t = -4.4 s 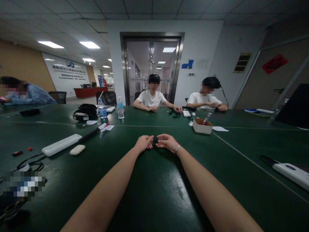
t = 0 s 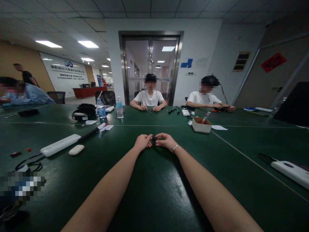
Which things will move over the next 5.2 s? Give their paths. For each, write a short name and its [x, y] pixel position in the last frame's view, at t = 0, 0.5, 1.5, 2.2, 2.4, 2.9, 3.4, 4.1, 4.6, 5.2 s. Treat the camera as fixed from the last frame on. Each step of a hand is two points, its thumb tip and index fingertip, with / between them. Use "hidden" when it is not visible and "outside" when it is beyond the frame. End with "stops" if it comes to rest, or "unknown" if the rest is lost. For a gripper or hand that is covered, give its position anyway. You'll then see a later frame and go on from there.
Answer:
right hand: [155, 143]/[156, 137] [155, 143]/[154, 136] [157, 138]/[157, 135] [157, 139]/[157, 136] [157, 139]/[156, 135] [157, 137]/[157, 136] [157, 137]/[157, 136] [157, 138]/[156, 136] [157, 141]/[155, 136] [157, 138]/[156, 136]

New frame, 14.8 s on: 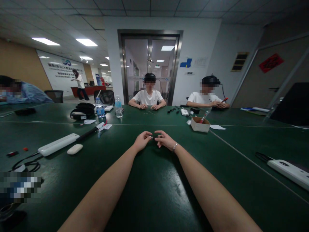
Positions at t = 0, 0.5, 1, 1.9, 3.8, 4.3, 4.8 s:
left hand: [151, 137]/[152, 135] [151, 137]/[152, 135] [151, 137]/[152, 135] [156, 138]/[151, 139] [134, 154]/[135, 153] [158, 138]/[158, 137] [156, 139]/[156, 137]
right hand: [155, 139]/[155, 133] [156, 139]/[155, 133] [155, 138]/[155, 135] [147, 143]/[151, 141] unknown

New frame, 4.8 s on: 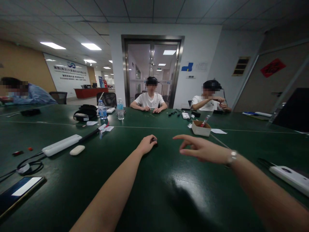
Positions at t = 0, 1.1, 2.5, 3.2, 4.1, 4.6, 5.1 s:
left hand: [157, 142]/[157, 140] [152, 138]/[151, 134] [151, 136]/[152, 142] [150, 135]/[150, 142] [151, 137]/[151, 141] [153, 141]/[152, 138] [150, 137]/[152, 138]
right hand: [188, 146]/[185, 136] [155, 138]/[155, 136] [156, 140]/[156, 137] [155, 140]/[155, 136] [155, 138]/[156, 139] stops

